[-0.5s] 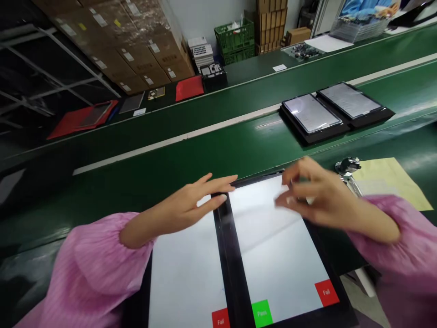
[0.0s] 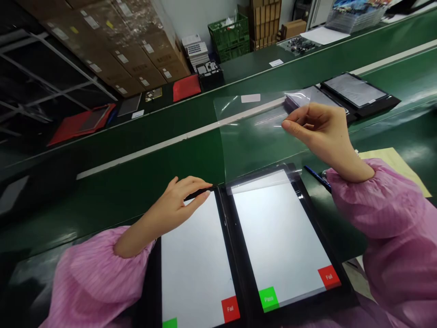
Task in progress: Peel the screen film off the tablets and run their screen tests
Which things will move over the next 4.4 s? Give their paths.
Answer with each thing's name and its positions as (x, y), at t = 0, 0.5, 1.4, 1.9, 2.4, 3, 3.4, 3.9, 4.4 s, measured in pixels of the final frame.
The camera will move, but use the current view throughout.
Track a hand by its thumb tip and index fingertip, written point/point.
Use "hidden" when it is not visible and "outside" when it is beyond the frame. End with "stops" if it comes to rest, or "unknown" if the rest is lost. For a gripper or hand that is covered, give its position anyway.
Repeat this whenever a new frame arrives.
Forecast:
clear screen film: (258, 141) (267, 146) (279, 238) stops
clear screen film: (195, 264) (195, 264) (195, 264) outside (208, 257) (201, 178) (201, 190) (173, 275) (173, 275)
left hand: (210, 191)/(213, 190) (225, 233)/(242, 219) unknown
right hand: (280, 124)/(285, 129) (286, 135)/(296, 140) (303, 248)/(296, 249) unknown

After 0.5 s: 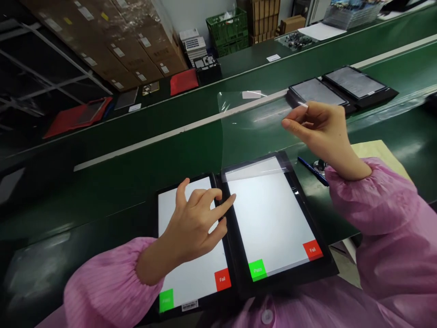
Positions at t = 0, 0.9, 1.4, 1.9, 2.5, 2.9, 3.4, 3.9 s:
clear screen film: (258, 135) (268, 218) stops
clear screen film: (191, 255) (191, 255) (147, 315) (203, 240) (195, 168) (195, 179) (168, 249) (168, 249)
right hand: (275, 123)/(285, 128) (289, 224)/(283, 228) unknown

